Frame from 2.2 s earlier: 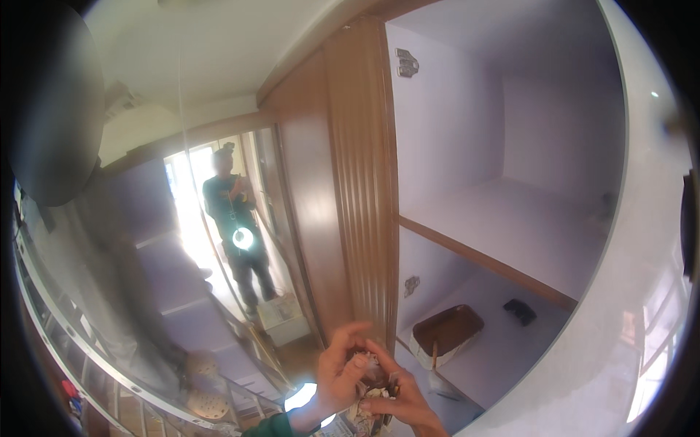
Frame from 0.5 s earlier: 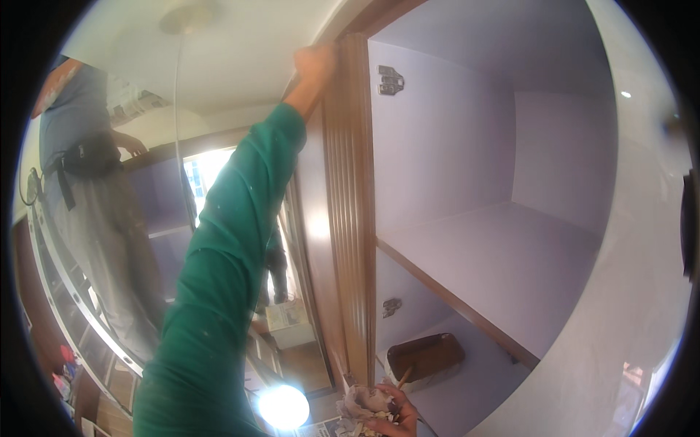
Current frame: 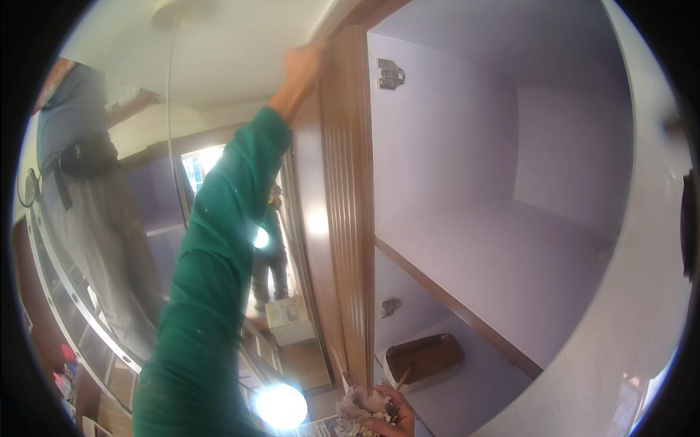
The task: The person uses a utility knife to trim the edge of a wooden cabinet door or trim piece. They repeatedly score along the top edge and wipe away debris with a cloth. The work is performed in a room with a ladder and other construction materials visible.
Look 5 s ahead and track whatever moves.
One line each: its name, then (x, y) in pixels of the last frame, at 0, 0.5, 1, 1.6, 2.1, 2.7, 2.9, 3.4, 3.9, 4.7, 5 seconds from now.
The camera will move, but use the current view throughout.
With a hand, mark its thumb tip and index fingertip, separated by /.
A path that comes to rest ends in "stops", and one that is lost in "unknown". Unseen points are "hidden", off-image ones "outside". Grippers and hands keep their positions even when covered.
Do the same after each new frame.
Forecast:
crumpled pale cloth: (360, 406) (357, 406) (364, 399) (353, 401) (326, 403) (298, 416) (317, 418) (296, 409) (301, 427) hidden hidden
yellow and black utility knife: hidden hidden outside outside outside (358, 411) (347, 406) (353, 424) (337, 410) outside outside
paper wad with brown putty: (374, 427) (370, 427) (368, 425) (360, 427) (337, 435) (348, 393) (339, 393) (357, 402) (319, 405) (276, 408) (270, 421)
left hand: (324, 45)/(326, 51) (307, 54)/(310, 59) (300, 262)/(312, 277) (306, 384)/(304, 350) (332, 393)/(329, 368) (305, 428)/(321, 381) (321, 429)/(328, 378) (301, 412)/(315, 385) (315, 414)/(324, 398) (269, 403)/(278, 396) (261, 420)/(273, 412)
right hand: (364, 418)/(373, 386) (360, 419)/(369, 388) (367, 417)/(375, 377) (362, 419)/(378, 366) (327, 432)/(349, 379) (353, 382)/(357, 380) (329, 386)/(337, 382) (356, 398)/(362, 386) (310, 406)/(318, 387) (362, 434)/(362, 435) (351, 436)/(350, 436)

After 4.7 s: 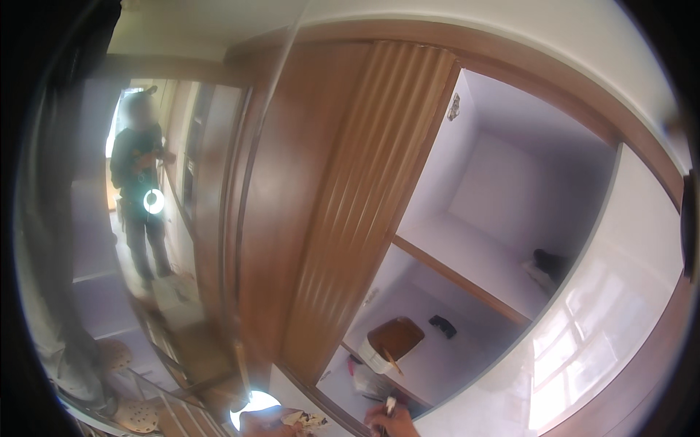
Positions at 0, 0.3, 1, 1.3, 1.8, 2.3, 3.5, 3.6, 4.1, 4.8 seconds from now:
yellow and black utility knife: (386, 417) (374, 421) (335, 424) (348, 427) (369, 420) (397, 240) (426, 42) (429, 42) (426, 41) (421, 41)
paper wad with brown putty: (305, 421) outside outside outside outside outside hidden hidden hidden outside
left hand: (294, 419)/(299, 408) outside/(292, 427) (303, 434)/(309, 430) (304, 435)/(309, 435) outside outside outside outside outside outside/(306, 436)
right hand: (368, 415)/(366, 417) (362, 420)/(361, 421) (311, 431)/(321, 427) (323, 435)/(334, 434) (362, 429)/(355, 430) (411, 233)/(399, 213) (432, 52)/(430, 33) (432, 50)/(428, 31) (430, 50)/(425, 33) (428, 47)/(422, 30)

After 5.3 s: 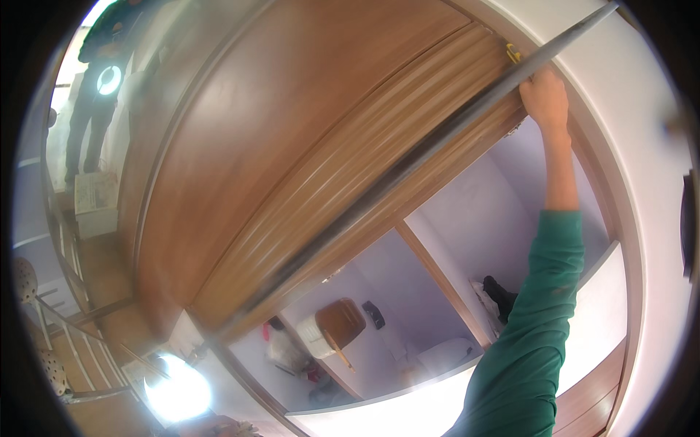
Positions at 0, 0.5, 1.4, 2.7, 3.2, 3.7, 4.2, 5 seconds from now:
crumpled pale cloth: hidden hidden hidden hidden hidden outside (310, 434) (434, 36)
yellow and black utility knife: (516, 57) (517, 56) (519, 56) (513, 54) (538, 58) (396, 308) (386, 378) (381, 380)
paper wad with brown putty: (245, 429) (243, 427) (240, 426) (239, 430) (249, 427) (268, 420) (359, 397) (359, 401)
left hand: (237, 427)/(237, 429) (237, 424)/(237, 426) (234, 423)/(234, 423) (237, 426)/(235, 427) (237, 434)/(237, 426) outside/(251, 426) outside/(359, 376) (470, 28)/(462, 18)
right hand: (519, 68)/(523, 51) (519, 67)/(524, 50) (522, 64)/(521, 44) (515, 62)/(517, 44) (536, 69)/(541, 63) (377, 314)/(374, 305) (369, 400)/(365, 372) (363, 404)/(357, 387)

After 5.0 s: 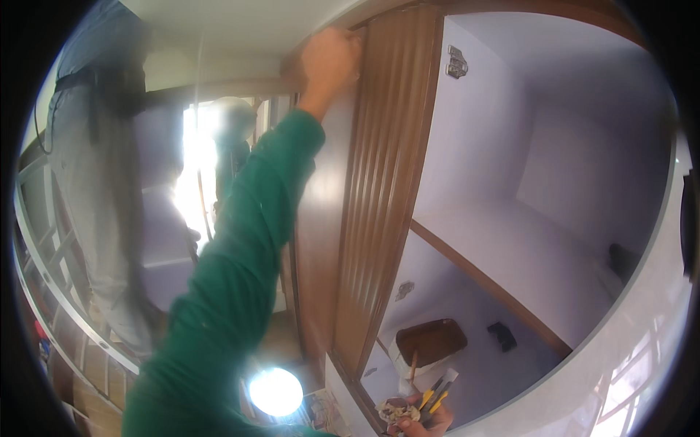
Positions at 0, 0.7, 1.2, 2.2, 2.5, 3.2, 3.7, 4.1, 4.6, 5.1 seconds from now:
crumpled pale cloth: (352, 68) (350, 45) (351, 48) (352, 44) (355, 43) (350, 47) (349, 48) (352, 44) (352, 46) (391, 293)
yellow and black utility knife: (434, 397) (434, 384) (425, 381) (421, 379) (422, 381) (427, 383) (422, 385) (422, 387) (418, 385) (438, 377)
paper wad with brown putty: (398, 413) (406, 399) (400, 397) (399, 397) (399, 397) (405, 399) (401, 400) (401, 401) (399, 400) (410, 387)
left hand: (357, 38)/(353, 36) (362, 20)/(358, 17) (366, 18)/(358, 20) (371, 17)/(360, 21) (370, 17)/(356, 22) (364, 22)/(362, 24) (364, 22)/(361, 26) (367, 19)/(361, 26) (360, 18)/(355, 26) (388, 234)/(393, 228)
right hand: (398, 416)/(405, 400) (408, 400)/(415, 388) (404, 398)/(409, 394) (402, 399)/(408, 392) (403, 399)/(409, 391) (405, 400)/(413, 394) (403, 402)/(409, 395) (402, 402)/(408, 393) (399, 401)/(406, 394) (412, 394)/(418, 378)

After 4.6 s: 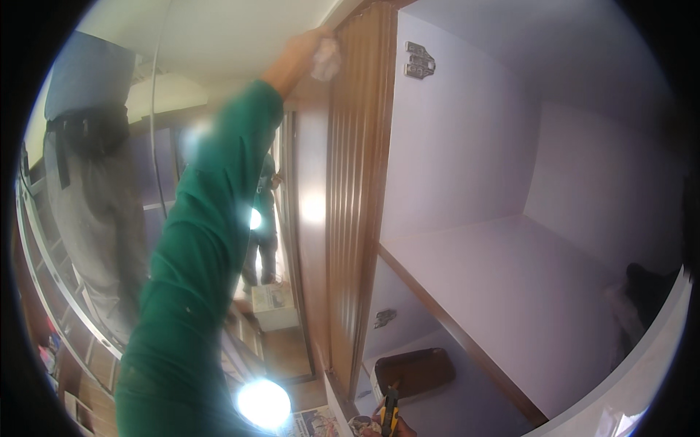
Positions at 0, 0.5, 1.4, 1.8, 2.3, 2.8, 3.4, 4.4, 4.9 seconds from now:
crumpled pale cloth: (325, 60) (326, 320) (298, 403) (279, 397) (299, 419) (305, 412) hidden hidden hidden
yellow and black utility knife: (388, 414) (402, 410) (379, 375) (367, 375) (363, 378) (352, 385) (317, 399) (364, 400) (343, 46)
paper wad with brown putty: (365, 427) (370, 416) (344, 375) (333, 378) (336, 389) (331, 398) (299, 414) (248, 415) hidden
left hand: (330, 31)/(326, 40) (322, 256)/(334, 250) (324, 404)/(329, 387) (296, 371)/(304, 359) (324, 395)/(323, 374) (317, 411)/(314, 380) (287, 424)/(287, 404) (238, 420)/(242, 405) (198, 413)/(204, 397)
right hand: (365, 428)/(373, 422) (370, 424)/(381, 408) (338, 383)/(361, 371) (331, 380)/(350, 369) (329, 386)/(346, 376) (324, 394)/(333, 381) (293, 422)/(307, 394) (357, 409)/(374, 387) (334, 46)/(352, 30)

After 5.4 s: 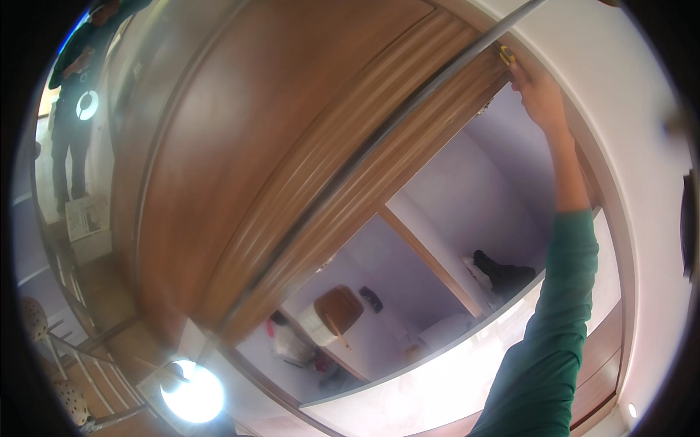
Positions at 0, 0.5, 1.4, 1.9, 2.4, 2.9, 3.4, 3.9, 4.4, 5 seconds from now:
yellow and black utility knife: (509, 59) (503, 58) (504, 58) (502, 55) (502, 52) (505, 53) (500, 49) (503, 55) (494, 52) (433, 62)
left hand: outside outside/(207, 433) outside/(210, 436) outside/(211, 435) outside/(214, 433) outside outside outside/(211, 433) outside outside
right hand: (512, 61)/(510, 49) (507, 61)/(506, 46) (508, 57)/(504, 43) (509, 58)/(505, 44) (509, 48)/(505, 38) (513, 49)/(505, 43) (510, 48)/(504, 39) (512, 45)/(501, 40) (490, 58)/(500, 57) (432, 50)/(427, 52)

